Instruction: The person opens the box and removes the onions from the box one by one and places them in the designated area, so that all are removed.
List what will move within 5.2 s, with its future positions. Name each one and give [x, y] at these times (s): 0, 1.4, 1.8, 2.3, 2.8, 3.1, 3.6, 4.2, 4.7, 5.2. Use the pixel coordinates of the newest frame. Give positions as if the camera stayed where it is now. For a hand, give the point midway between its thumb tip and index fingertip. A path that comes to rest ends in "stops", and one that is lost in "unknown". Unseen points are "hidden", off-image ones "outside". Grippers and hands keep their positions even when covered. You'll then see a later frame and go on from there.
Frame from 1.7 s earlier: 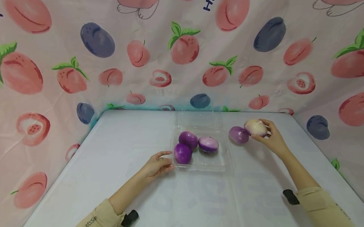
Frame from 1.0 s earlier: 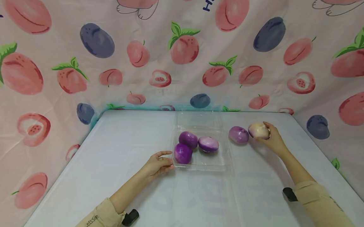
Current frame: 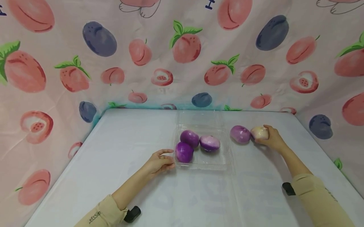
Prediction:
right hand: [261, 133] [258, 126] [248, 128] [233, 132] [219, 138] [215, 142] [211, 143] stops

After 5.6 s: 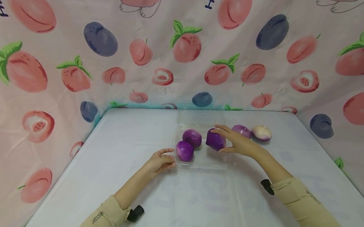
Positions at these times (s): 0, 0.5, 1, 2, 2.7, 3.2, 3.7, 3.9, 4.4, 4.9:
dark purple onion with pale base: [216, 139] [221, 135] [230, 135] [251, 133] [273, 124] [285, 127] [285, 130] [284, 132] stops
right hand: [216, 141] [223, 136] [230, 135] [252, 133] [277, 124] [286, 123] [287, 127] [286, 129] stops

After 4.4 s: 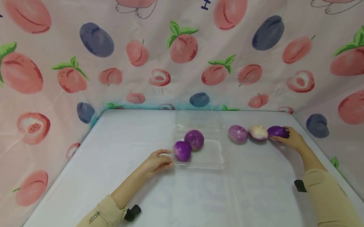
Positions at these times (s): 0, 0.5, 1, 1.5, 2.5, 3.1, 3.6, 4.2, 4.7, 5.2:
right hand: [280, 131] [282, 131] [277, 124] [260, 124] [219, 131] [197, 143] [188, 146] [183, 149] stops

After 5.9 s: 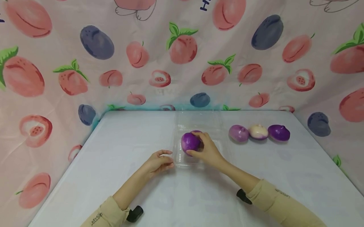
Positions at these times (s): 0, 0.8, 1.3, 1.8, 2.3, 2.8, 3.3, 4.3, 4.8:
bright purple onion: [191, 143] [206, 133] [218, 130] [226, 131] [236, 131] [242, 138] [244, 147] [245, 151] [244, 151]
right hand: [190, 142] [206, 131] [218, 127] [226, 126] [235, 130] [241, 136] [241, 145] stops

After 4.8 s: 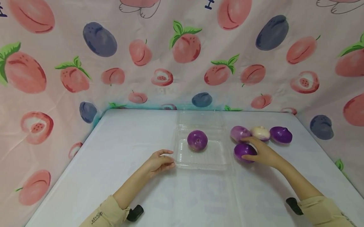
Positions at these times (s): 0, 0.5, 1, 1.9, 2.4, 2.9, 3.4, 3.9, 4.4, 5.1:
mauve onion with cream top: [197, 141] [197, 141] [197, 141] [197, 141] [197, 141] [196, 140] [197, 140] [199, 138] [201, 137] [209, 138]
right hand: [242, 148] [234, 143] [220, 141] [199, 139] [194, 139] [192, 143] [195, 142] [197, 138] [196, 138] [207, 136]

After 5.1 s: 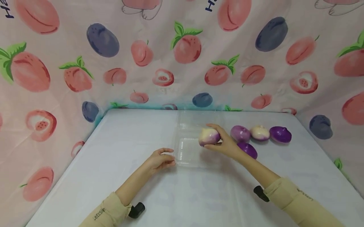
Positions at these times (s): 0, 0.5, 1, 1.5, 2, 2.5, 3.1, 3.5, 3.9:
mauve onion with cream top: [209, 137] [214, 138] [220, 138] [228, 134] [240, 132] [254, 130] [267, 131] [268, 137] [268, 146]
right hand: [207, 135] [213, 133] [223, 131] [230, 130] [243, 129] [255, 126] [267, 128] [268, 135] [266, 144]

